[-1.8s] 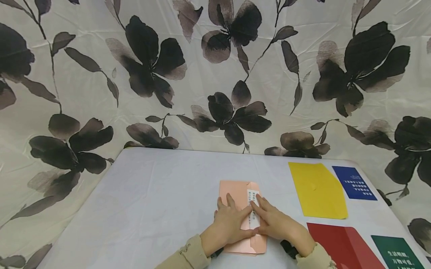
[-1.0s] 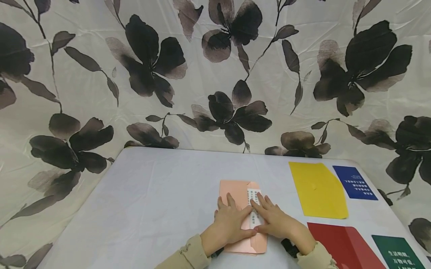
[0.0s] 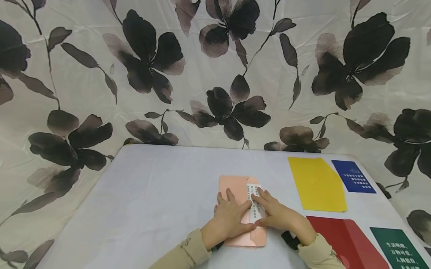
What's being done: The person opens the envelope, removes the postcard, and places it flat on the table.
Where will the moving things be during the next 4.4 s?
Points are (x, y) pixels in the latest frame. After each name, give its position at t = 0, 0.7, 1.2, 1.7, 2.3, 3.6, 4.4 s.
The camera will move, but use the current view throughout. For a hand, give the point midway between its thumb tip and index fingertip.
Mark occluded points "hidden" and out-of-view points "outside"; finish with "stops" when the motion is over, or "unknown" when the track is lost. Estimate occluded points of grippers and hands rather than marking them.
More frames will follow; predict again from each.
pink envelope: (240, 211) (241, 210) (241, 211) (240, 211) (240, 211) (237, 211) (227, 211)
white and green postcard: hidden hidden (257, 205) (257, 205) hidden hidden (273, 206)
left hand: (247, 211) (247, 211) (246, 212) (246, 212) (246, 212) (246, 215) (236, 216)

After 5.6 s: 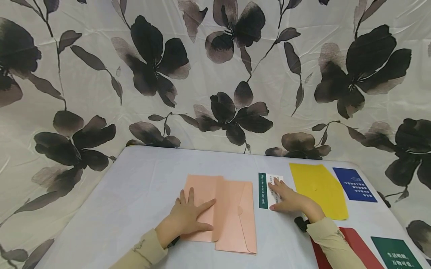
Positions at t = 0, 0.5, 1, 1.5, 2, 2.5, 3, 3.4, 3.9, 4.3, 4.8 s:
pink envelope: (202, 208) (193, 204) (187, 198) (186, 197) (186, 198) (187, 197) (183, 197) (179, 196) (172, 194) (165, 192) (160, 191)
white and green postcard: (271, 191) (269, 182) (266, 175) (263, 172) (251, 169) (236, 167) (227, 166) (220, 166) (213, 167) (205, 173) (199, 180)
left hand: (209, 212) (197, 207) (190, 202) (190, 201) (193, 199) (193, 199) (190, 199) (187, 199) (178, 198) (172, 196) (167, 195)
right hand: (262, 195) (259, 186) (256, 178) (253, 174) (242, 170) (227, 168) (217, 167) (211, 167) (203, 169) (196, 174) (191, 182)

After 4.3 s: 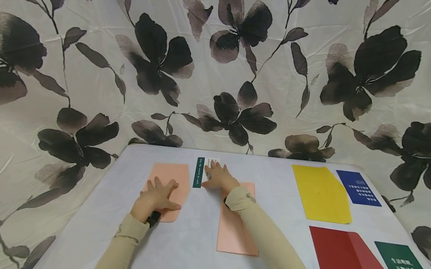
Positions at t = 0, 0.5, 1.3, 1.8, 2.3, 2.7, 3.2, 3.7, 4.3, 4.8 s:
pink envelope: (167, 191) (161, 190) (151, 194) (137, 208) (122, 224) (111, 234) hidden hidden (92, 245) (92, 246)
white and green postcard: (207, 173) (201, 180) (193, 196) (183, 212) (171, 228) (163, 241) (152, 250) (147, 257) stops
left hand: (173, 196) (168, 195) (157, 199) (143, 213) (128, 229) (117, 240) unknown
right hand: (198, 173) (192, 181) (183, 198) (172, 214) (161, 233) (152, 247) (140, 262) (132, 268) stops

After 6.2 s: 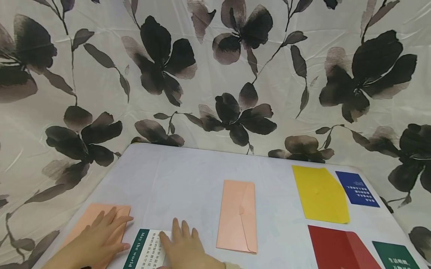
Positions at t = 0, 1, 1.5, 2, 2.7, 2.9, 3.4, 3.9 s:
left hand: (127, 231) (211, 204) (231, 212) (234, 217) (234, 218) unknown
right hand: (152, 251) (248, 198) (249, 205) (238, 217) (238, 216) (238, 215) (241, 212) (254, 215)

